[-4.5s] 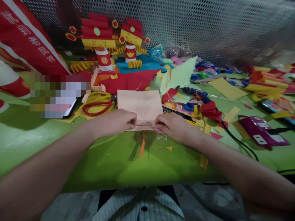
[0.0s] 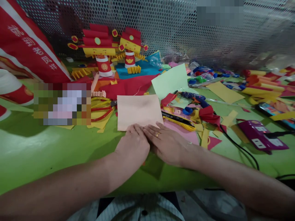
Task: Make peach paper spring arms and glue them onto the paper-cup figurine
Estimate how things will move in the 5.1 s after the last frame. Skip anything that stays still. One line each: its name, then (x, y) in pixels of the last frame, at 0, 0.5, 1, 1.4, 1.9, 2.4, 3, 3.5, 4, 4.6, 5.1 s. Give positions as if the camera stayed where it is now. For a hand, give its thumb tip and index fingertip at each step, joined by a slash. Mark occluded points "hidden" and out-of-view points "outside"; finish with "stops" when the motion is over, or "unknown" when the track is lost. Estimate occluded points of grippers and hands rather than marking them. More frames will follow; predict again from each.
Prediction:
peach paper sheet: (140, 112) (140, 113) (139, 112) (134, 112) (133, 110) (134, 111) (131, 112) (128, 111) stops
black and yellow utility knife: (178, 120) (178, 120) (178, 120) (178, 120) (178, 120) (178, 120) (170, 114) (174, 107) (169, 110) (169, 111) (165, 116)
left hand: (137, 139)/(140, 130) (127, 139)/(134, 134) (122, 141)/(127, 144) (142, 140)/(148, 131) (127, 139)/(132, 137) unknown
right hand: (151, 144)/(142, 131) (156, 142)/(146, 132) (164, 136)/(153, 129) (156, 138)/(145, 129) (164, 137)/(150, 125) (166, 133)/(155, 126) (167, 117)/(166, 112) (173, 111)/(170, 106) (169, 114)/(165, 109) (169, 115)/(165, 109) (170, 116)/(163, 112)

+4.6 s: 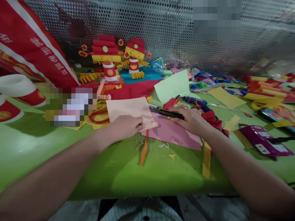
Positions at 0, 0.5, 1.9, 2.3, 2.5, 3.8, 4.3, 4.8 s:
black and yellow utility knife: (171, 114) (168, 119) (168, 124) (168, 125) (166, 125) (166, 123) stops
left hand: (142, 126)/(138, 129) (143, 126)/(146, 126) (138, 126)/(153, 126) (138, 126)/(153, 126) (138, 126)/(154, 126) (143, 130)/(150, 125) (146, 126)/(153, 120) (143, 126)/(152, 121)
right hand: (172, 118)/(168, 113) (172, 119)/(166, 115) (172, 126)/(163, 121) (172, 126)/(162, 122) (170, 127)/(161, 123) (170, 125)/(162, 120) (168, 123)/(161, 118) (167, 123)/(159, 118)

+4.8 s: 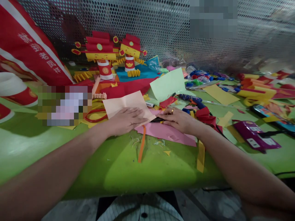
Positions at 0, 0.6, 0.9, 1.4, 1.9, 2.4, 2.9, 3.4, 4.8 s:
peach paper sheet: (129, 110) (128, 111) (129, 110) (129, 109) (128, 111) (128, 111) (128, 111) (129, 111) (136, 108)
right hand: (162, 121)/(155, 116) (160, 123)/(154, 118) (161, 124)/(155, 119) (161, 122)/(158, 120) (159, 121)/(154, 118) (159, 122)/(155, 120) (158, 125)/(155, 121) (158, 125)/(155, 122) (160, 121)/(154, 119)

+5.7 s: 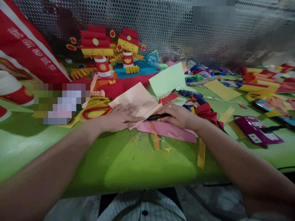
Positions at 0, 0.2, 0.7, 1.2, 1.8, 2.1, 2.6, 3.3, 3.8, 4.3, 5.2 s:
black and yellow utility knife: (159, 116) (158, 117) (156, 118) (155, 120) (153, 122) (152, 122) (151, 123) (151, 124) (150, 126) (162, 125) (167, 128)
left hand: (136, 125)/(142, 120) (136, 125)/(143, 120) (136, 124)/(142, 120) (136, 124)/(143, 119) (135, 125)/(143, 120) (135, 125)/(143, 120) (136, 124)/(144, 119) (136, 125)/(144, 120) (135, 124)/(143, 120) (142, 129)/(137, 122) (114, 90)/(115, 96)
right hand: (161, 118)/(156, 117) (160, 118)/(154, 116) (159, 120)/(154, 119) (156, 122)/(153, 119) (156, 124)/(151, 121) (155, 125)/(150, 122) (154, 126)/(149, 122) (155, 126)/(149, 123) (158, 127)/(152, 125) (166, 124)/(163, 123) (169, 103)/(163, 104)

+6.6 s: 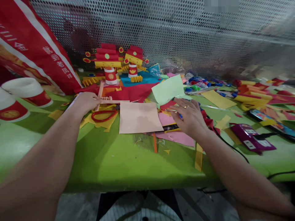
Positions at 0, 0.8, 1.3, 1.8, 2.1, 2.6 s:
narrow peach paper strip: (115, 97) (127, 70) (189, 109) (182, 119) (180, 123) (177, 119)
narrow peach paper strip: (100, 92) (109, 67) (160, 100) (158, 110) (158, 113) (155, 112)
right hand: (172, 112)/(168, 110) (172, 106)/(171, 105) (152, 118)/(148, 121) (148, 121)/(141, 110) unknown

